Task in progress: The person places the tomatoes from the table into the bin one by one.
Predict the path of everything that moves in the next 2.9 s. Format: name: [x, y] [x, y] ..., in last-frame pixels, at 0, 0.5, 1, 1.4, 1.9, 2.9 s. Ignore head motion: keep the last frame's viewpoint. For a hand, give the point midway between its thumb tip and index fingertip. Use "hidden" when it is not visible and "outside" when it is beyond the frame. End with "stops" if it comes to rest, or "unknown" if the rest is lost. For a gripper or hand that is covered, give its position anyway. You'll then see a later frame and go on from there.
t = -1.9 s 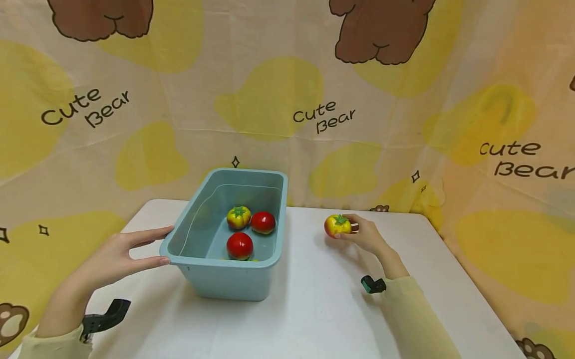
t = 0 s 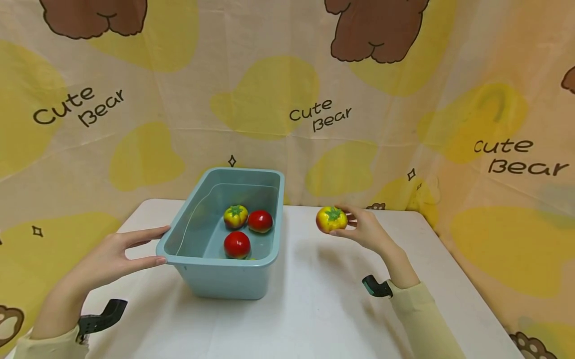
yellow-red tomato with green stem: [331, 220] [330, 217] [325, 211] [320, 205] [310, 200] [285, 192]
right hand: [329, 221] [328, 217] [323, 211] [318, 205] [309, 199] [282, 192]

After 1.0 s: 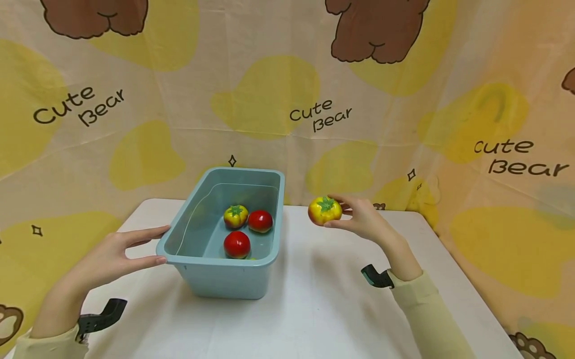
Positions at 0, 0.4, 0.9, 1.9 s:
yellow-red tomato with green stem: [325, 211] [320, 206] [310, 200] [285, 192]
right hand: [323, 212] [318, 205] [309, 199] [282, 192]

